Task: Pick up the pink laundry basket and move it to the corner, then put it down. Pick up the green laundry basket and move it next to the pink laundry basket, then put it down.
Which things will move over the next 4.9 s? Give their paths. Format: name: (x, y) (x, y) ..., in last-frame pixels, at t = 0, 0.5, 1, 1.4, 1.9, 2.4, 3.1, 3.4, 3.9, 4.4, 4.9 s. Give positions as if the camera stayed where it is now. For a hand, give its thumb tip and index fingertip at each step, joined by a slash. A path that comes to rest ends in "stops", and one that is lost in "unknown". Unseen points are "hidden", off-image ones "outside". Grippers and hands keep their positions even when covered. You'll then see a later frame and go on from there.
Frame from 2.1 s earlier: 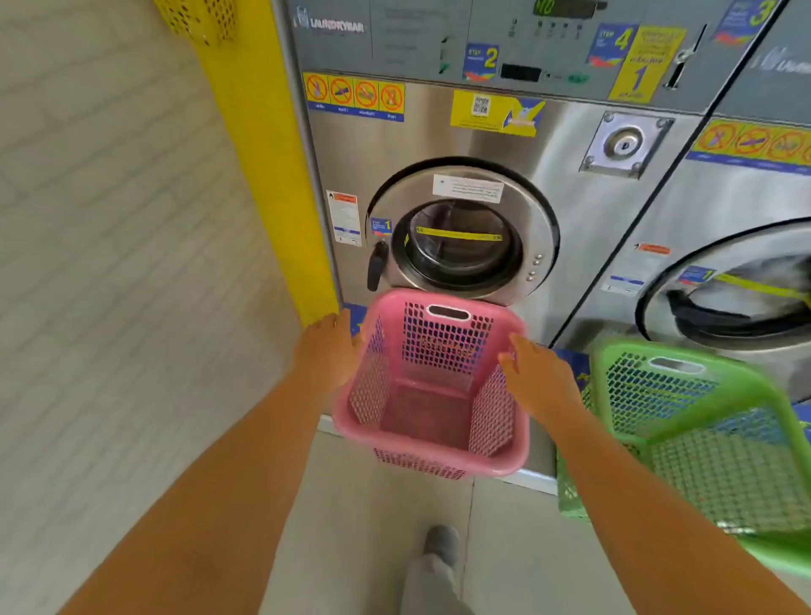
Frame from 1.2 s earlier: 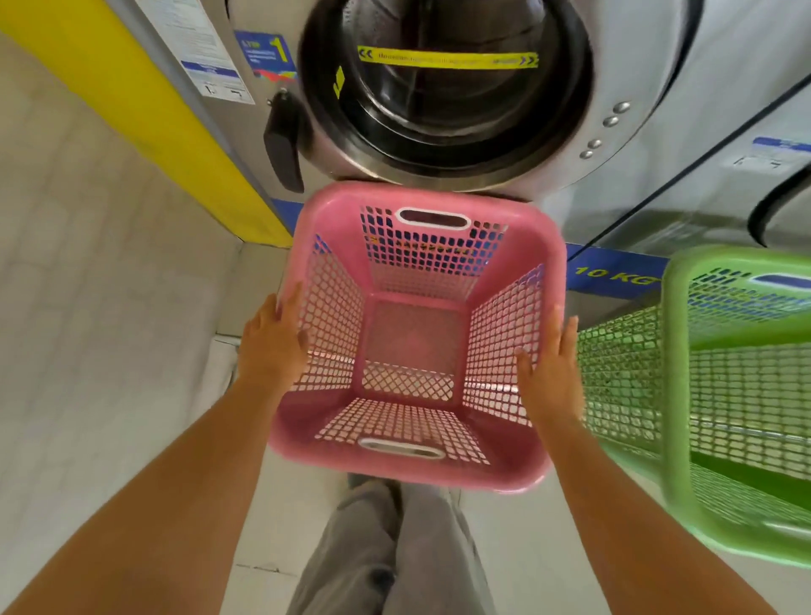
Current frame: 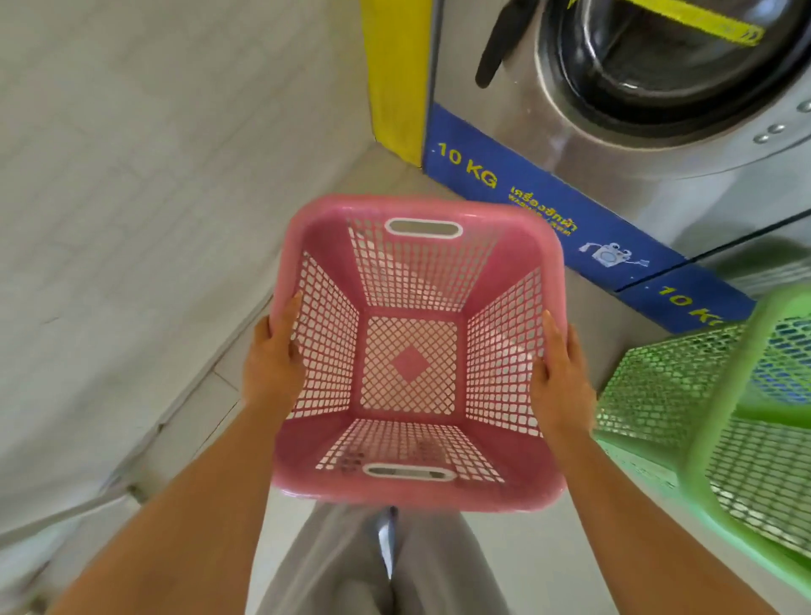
pink laundry basket: (416, 353) (313, 424) (289, 428) (291, 438) (278, 410) stops
green laundry basket: (722, 425) (722, 425) (722, 425) (722, 425) (722, 425) (722, 425) (722, 425) (760, 427) (739, 434) (723, 474) (593, 506)
left hand: (290, 345)/(295, 295) (174, 465)/(172, 414) (169, 478)/(160, 437) (195, 505)/(171, 465) (247, 499)/(232, 468) (520, 564)/(502, 511) (764, 469)/(744, 422) (756, 424)/(739, 373) (721, 402)/(758, 357) (688, 458)/(716, 405) (509, 567)/(523, 502)
right hand: (539, 363)/(544, 315) (402, 411)/(402, 370) (359, 408)/(350, 373) (357, 435)/(355, 396) (420, 508)/(445, 464) outside/(750, 607) outside outside outside outside (783, 598)/outside

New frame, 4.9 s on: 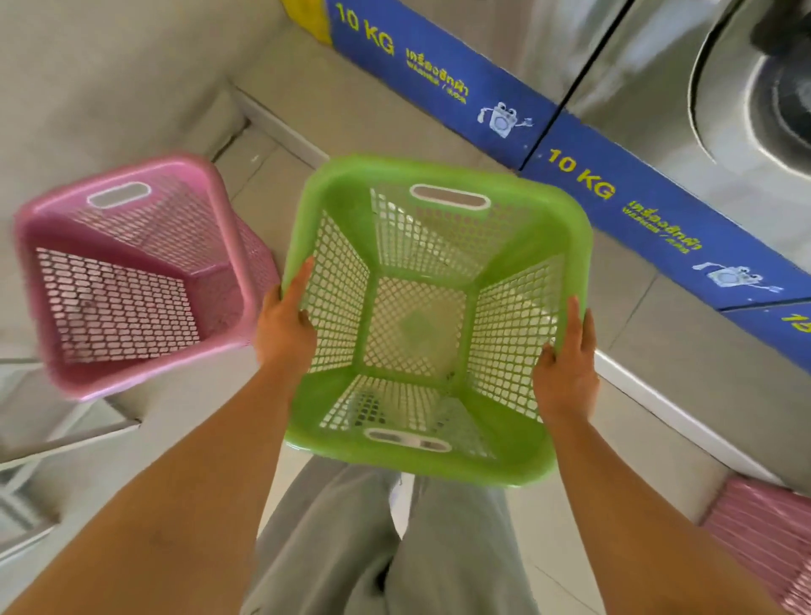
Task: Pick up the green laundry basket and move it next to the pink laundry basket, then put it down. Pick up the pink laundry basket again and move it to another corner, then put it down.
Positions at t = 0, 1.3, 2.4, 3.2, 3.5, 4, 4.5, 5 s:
pink laundry basket: (146, 273) (146, 273) (173, 277) (135, 349) (98, 442) outside outside outside
green laundry basket: (431, 320) (408, 323) (387, 300) stops
left hand: (296, 317)/(307, 258) (312, 335)/(297, 302) (54, 310)/(31, 281) outside outside outside outside outside
right hand: (548, 353)/(574, 300) (467, 327)/(480, 290) (213, 254)/(219, 211) (199, 309)/(168, 256) (161, 386)/(106, 333) (12, 582)/outside outside outside

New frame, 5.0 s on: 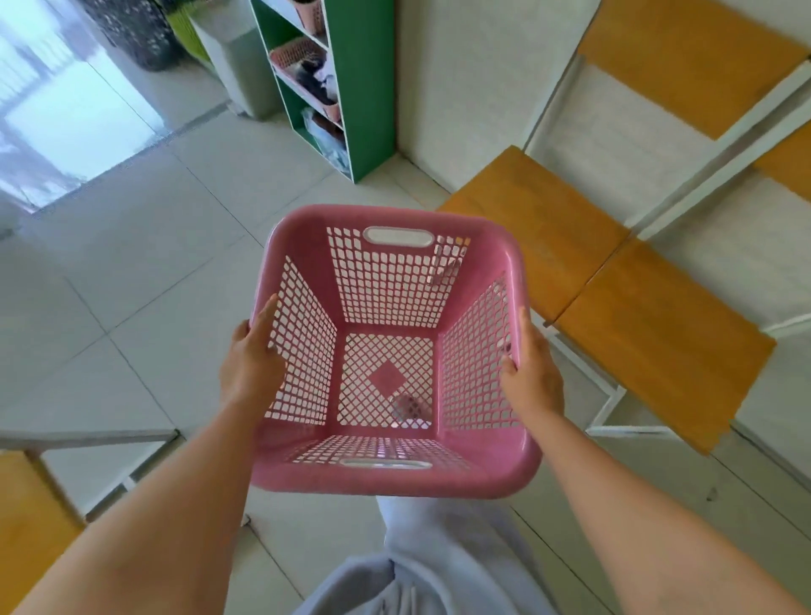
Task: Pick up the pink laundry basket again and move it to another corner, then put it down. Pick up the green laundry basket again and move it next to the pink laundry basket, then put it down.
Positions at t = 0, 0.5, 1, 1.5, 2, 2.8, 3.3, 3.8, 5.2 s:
pink laundry basket: (393, 355) (331, 212) (349, 136) (381, 125) (399, 140) (406, 148) (399, 148) stops
left hand: (265, 354)/(274, 296) (219, 194)/(232, 149) (268, 86)/(290, 56) (314, 72)/(339, 51) (343, 92)/(367, 72) (362, 106)/(371, 87) (369, 86)/(377, 83) (446, 153)/(460, 152) outside
right hand: (506, 353)/(528, 303) (425, 217)/(442, 166) (422, 158)/(446, 118) (434, 147)/(458, 120) (439, 164)/(462, 139) (434, 162)/(457, 149) (415, 149)/(443, 147) (447, 255)/(479, 270) outside

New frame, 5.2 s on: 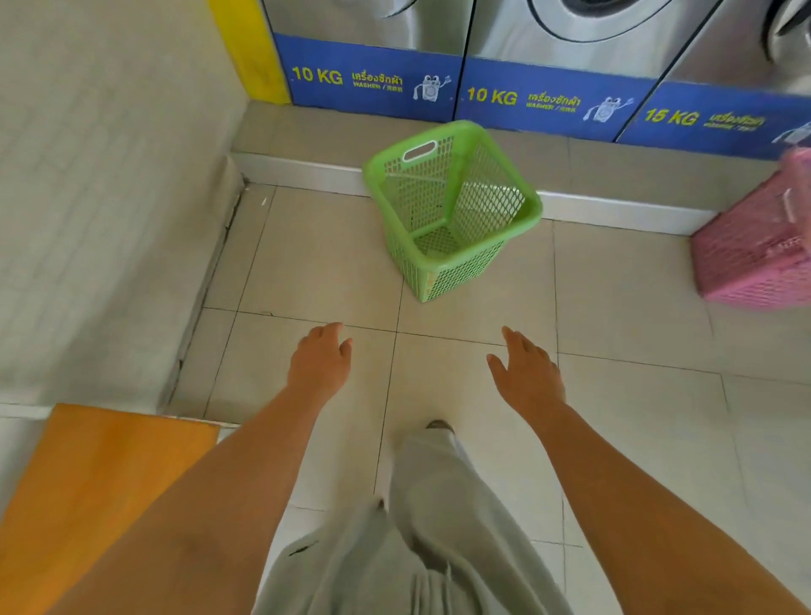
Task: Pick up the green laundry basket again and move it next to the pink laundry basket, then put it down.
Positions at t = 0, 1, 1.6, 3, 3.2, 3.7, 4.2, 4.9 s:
green laundry basket: (450, 209) (444, 218) (443, 231) (390, 434) (382, 517) outside outside hidden
left hand: (346, 337)/(337, 323) (404, 187)/(385, 182) (397, 217)/(384, 191) (401, 601)/(339, 612) outside outside outside unknown
right hand: (493, 354)/(509, 327) (504, 163)/(513, 148) (504, 175)/(506, 147) (387, 323)/(344, 301) (355, 405)/(299, 398) outside outside unknown

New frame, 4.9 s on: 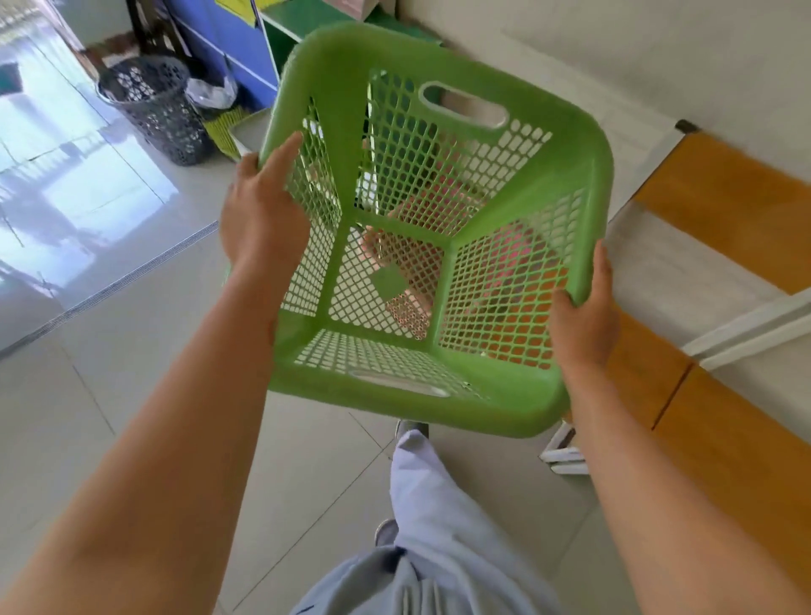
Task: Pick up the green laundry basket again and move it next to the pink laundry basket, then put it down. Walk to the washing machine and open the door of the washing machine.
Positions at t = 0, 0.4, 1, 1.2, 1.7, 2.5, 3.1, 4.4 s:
green laundry basket: (424, 241) (466, 156) (464, 162) (461, 176) (453, 215) (465, 202) (465, 202) hidden
left hand: (270, 201)/(287, 130) (358, 125)/(377, 78) (397, 152)/(420, 126) (405, 168)/(425, 148) (399, 216)/(417, 201) (494, 241)/(505, 233) (646, 437)/(664, 434) outside
right hand: (564, 291)/(605, 243) (574, 229)/(614, 195) (525, 242)/(557, 220) (512, 255)/(542, 239) (479, 284)/(505, 270) (536, 331)/(567, 339) outside outside

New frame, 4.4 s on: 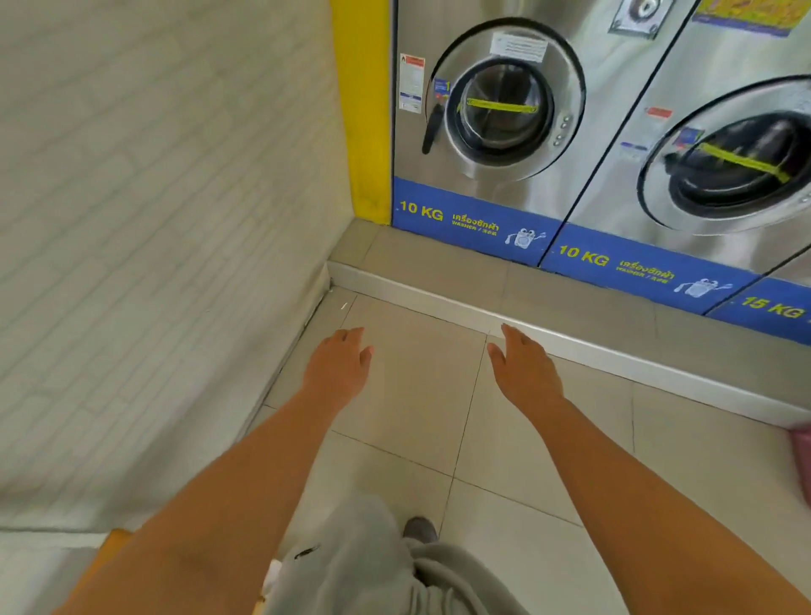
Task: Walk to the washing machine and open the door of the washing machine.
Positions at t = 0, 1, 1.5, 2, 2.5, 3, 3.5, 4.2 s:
round washing machine door: (502, 104) (502, 104) (506, 121) (503, 121) (504, 154) (537, 188) (593, 193) (599, 186)
left hand: (367, 345)/(359, 326) (428, 100)/(424, 95) (459, 55)/(457, 40) (461, 53)/(462, 43) (471, 63)/(482, 58) (519, 101)/(538, 91) (580, 133)/(602, 112) (593, 118)/(605, 94)
right hand: (493, 345)/(507, 327) (492, 86)/(500, 73) (507, 43)/(520, 24) (506, 38)/(520, 23) (502, 47)/(520, 47) (551, 74)/(567, 57) (634, 132)/(660, 109) (646, 132)/(681, 110)

